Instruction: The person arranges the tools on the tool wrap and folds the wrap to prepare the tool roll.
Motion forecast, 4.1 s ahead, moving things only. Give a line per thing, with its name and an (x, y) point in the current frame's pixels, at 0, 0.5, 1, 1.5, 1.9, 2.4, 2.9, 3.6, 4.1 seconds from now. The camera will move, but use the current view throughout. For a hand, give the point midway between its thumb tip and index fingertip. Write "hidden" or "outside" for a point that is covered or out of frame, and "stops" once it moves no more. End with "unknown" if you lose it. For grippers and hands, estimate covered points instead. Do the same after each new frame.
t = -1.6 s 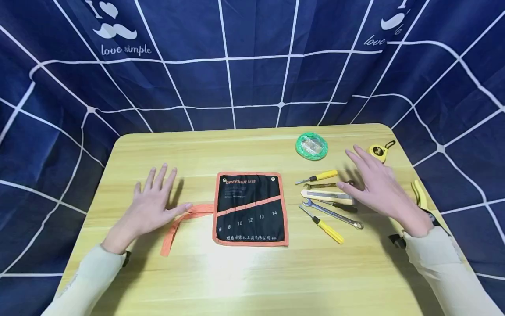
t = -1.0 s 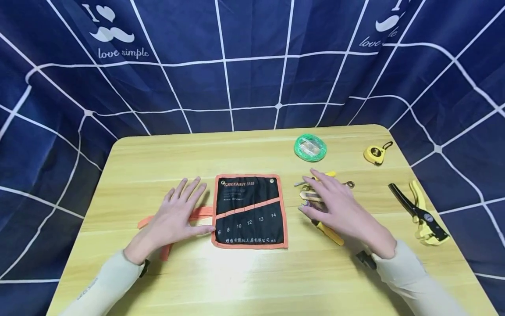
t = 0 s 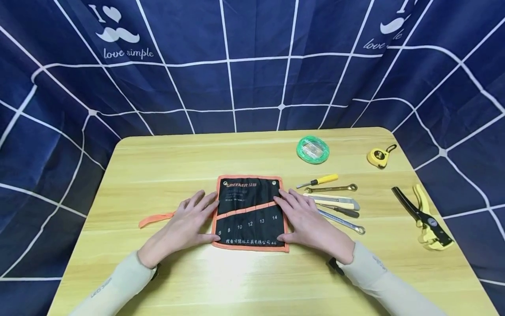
black tool wrap with orange trim: (250, 213) (248, 211) (246, 208) (244, 205) (244, 205) (244, 201) (243, 197) stops
left hand: (226, 220) (222, 215) (215, 209) (211, 202) (216, 198) (222, 199) (224, 204) stops
right hand: (283, 219) (283, 217) (284, 215) (283, 216) (283, 216) (287, 203) (284, 207) (280, 205) (298, 196)

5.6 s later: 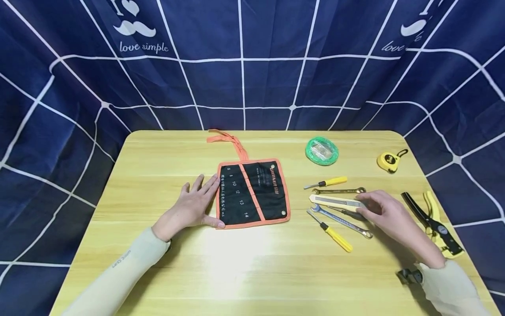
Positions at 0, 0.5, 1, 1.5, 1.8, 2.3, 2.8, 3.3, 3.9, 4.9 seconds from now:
cream utility knife: (337, 202) (337, 202) (335, 201) (328, 200) (316, 203) (303, 208) (293, 212) (284, 213) (276, 212) (271, 213)
right hand: (366, 206) (362, 207) (359, 207) (353, 207) (341, 207) (326, 210) (316, 214) (307, 217) (295, 215) (282, 214)

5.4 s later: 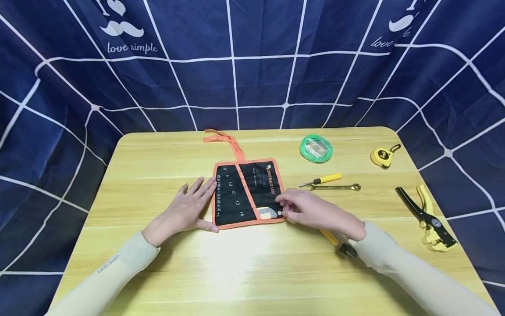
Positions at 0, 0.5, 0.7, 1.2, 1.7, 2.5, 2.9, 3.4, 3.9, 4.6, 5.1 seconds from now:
silver wrench: (323, 211) (323, 211) (323, 211) (323, 211) (323, 211) (330, 216) (332, 217) (332, 216) (326, 210) (306, 203) (290, 201)
right hand: (289, 208) (323, 203) (337, 207) (355, 218) (356, 218) (358, 223) (356, 225) (354, 227) (351, 220) (333, 207) (317, 202)

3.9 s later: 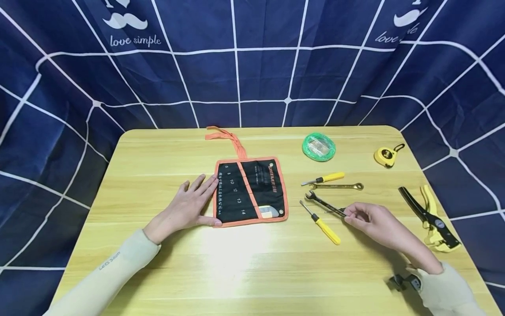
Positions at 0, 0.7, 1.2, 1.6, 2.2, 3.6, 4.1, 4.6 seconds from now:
silver wrench: (331, 208) (312, 196) (294, 193) (285, 196) (278, 199) (268, 199) stops
right hand: (354, 220) (335, 206) (319, 201) (310, 200) (300, 200) (286, 200) (276, 201) (281, 201)

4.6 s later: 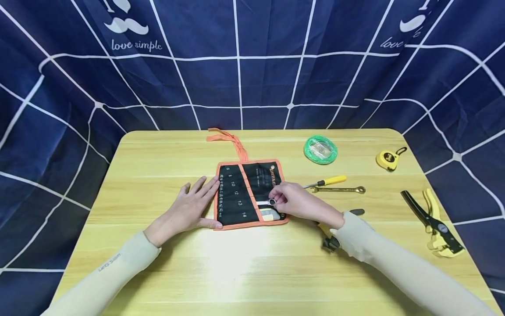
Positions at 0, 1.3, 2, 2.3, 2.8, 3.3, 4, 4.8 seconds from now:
gold wrench: (339, 190) (339, 189) (340, 193) (338, 196) (340, 195) (336, 197) (333, 203) (327, 196)
right hand: (282, 204) (358, 188) (366, 195) (365, 197) (364, 197) (363, 201) (361, 205) (356, 197)

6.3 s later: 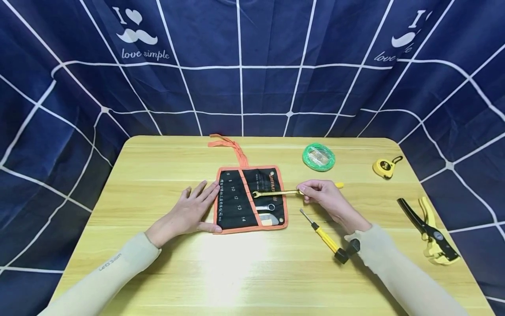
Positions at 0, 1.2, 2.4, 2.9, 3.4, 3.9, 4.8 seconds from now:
gold wrench: (279, 193) (268, 195) (261, 197) stops
yellow-handled screwdriver: (323, 234) (323, 234) (323, 234) (323, 234) (323, 234) (323, 234) (321, 223)
right hand: (307, 190) (290, 195) (277, 196) (300, 194) (328, 211) (334, 234) (336, 231)

